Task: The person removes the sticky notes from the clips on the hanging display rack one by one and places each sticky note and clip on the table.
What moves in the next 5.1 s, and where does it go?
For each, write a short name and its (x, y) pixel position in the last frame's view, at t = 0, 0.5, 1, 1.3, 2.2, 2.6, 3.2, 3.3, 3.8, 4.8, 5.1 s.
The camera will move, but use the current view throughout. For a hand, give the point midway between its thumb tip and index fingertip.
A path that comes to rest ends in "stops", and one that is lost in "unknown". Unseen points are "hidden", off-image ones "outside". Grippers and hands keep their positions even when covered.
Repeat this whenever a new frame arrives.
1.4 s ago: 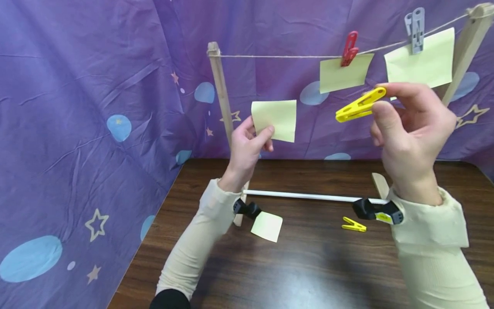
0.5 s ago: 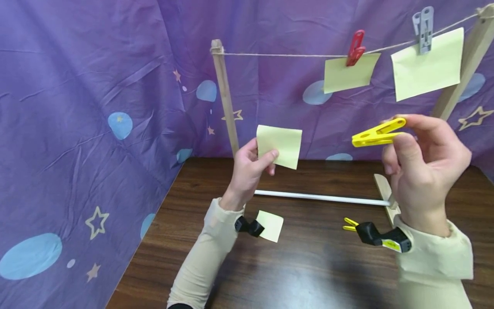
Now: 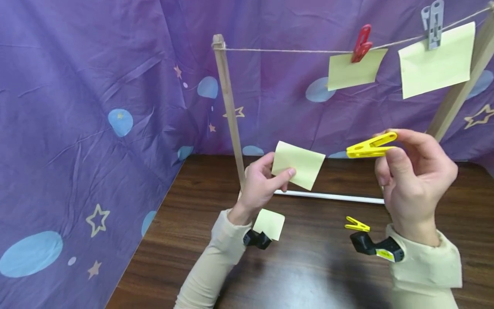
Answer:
pale yellow sticky note: (299, 166) (298, 176) (298, 179) (299, 179) (308, 185) (300, 183) (304, 197) (306, 201) (307, 214) (305, 233) (305, 233)
yellow plastic clothespin: (371, 147) (370, 157) (369, 161) (367, 164) (370, 172) (381, 172) (403, 169) (404, 169) (410, 169) (383, 192) (368, 202)
left hand: (298, 167) (299, 176) (301, 180) (302, 180) (307, 187) (299, 187) (304, 195) (305, 197) (307, 210) (305, 226) (303, 227)
right hand: (391, 141) (388, 152) (386, 157) (386, 159) (388, 167) (398, 168) (416, 169) (417, 169) (423, 170) (383, 193) (366, 203)

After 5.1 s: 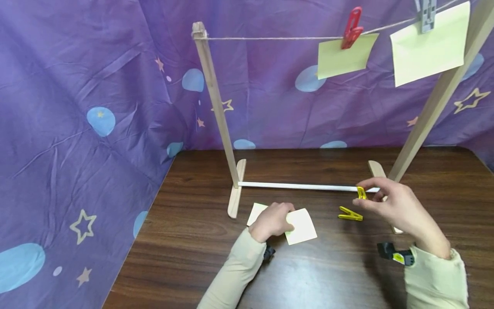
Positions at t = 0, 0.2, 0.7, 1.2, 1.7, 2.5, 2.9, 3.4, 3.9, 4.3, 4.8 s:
yellow plastic clothespin: (361, 193) (352, 202) (343, 214) (343, 220) (344, 222) (342, 224) (342, 223) (342, 224) (346, 228) (352, 230) (352, 230)
left hand: (298, 220) (297, 220) (296, 219) (297, 220) (297, 221) (298, 221) (298, 220) (298, 223) (298, 223) (304, 216) (308, 206)
right hand: (359, 194) (351, 201) (343, 217) (345, 226) (345, 226) (346, 226) (343, 224) (341, 222) (342, 219) (347, 208) (355, 194)

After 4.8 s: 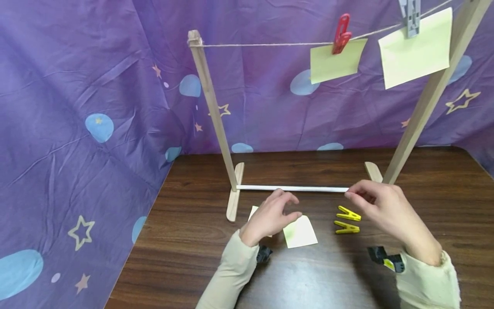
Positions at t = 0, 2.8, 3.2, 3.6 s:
left hand: (305, 207) (278, 139) (284, 114) (289, 99)

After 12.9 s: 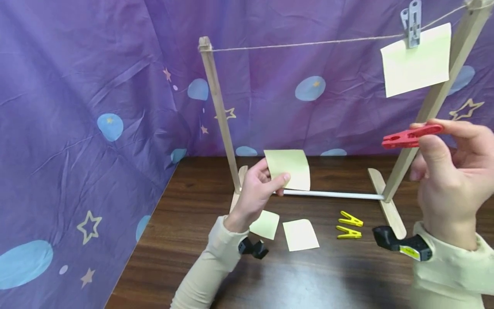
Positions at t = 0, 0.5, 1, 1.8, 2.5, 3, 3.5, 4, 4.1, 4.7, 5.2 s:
pale yellow sticky note: (289, 169) (285, 188) (272, 206) (269, 209) (270, 245) (269, 248) (267, 251) stops
red plastic clothespin: (411, 136) (400, 160) (395, 174) (408, 170) (375, 184) (347, 203) (332, 224) (329, 234) (329, 235) (329, 237) (334, 242)
left hand: (293, 169) (290, 188) (277, 200) (271, 199) (274, 234) (275, 234) (274, 236) stops
right hand: (429, 129) (413, 154) (406, 168) (414, 170) (378, 186) (348, 206) (332, 228) (329, 239) (329, 241) stops

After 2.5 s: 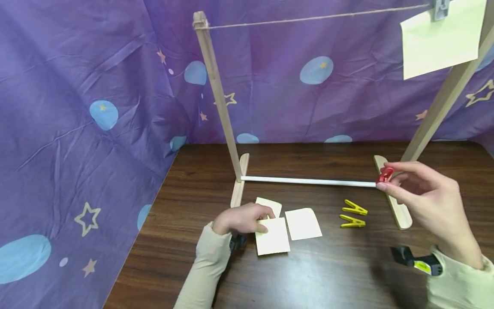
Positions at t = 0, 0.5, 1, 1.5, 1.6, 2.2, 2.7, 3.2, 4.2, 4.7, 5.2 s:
red plastic clothespin: (385, 176) (354, 195) (337, 216) (333, 226) (333, 227) (333, 228) (338, 234) (344, 239) stops
left hand: (276, 225) (277, 224) (276, 226) (274, 226) (274, 226) (274, 227) (274, 227) (277, 228) (281, 174) (291, 131) unknown
right hand: (388, 177) (354, 198) (337, 219) (332, 230) (333, 232) (336, 235) (336, 233) (343, 219) unknown

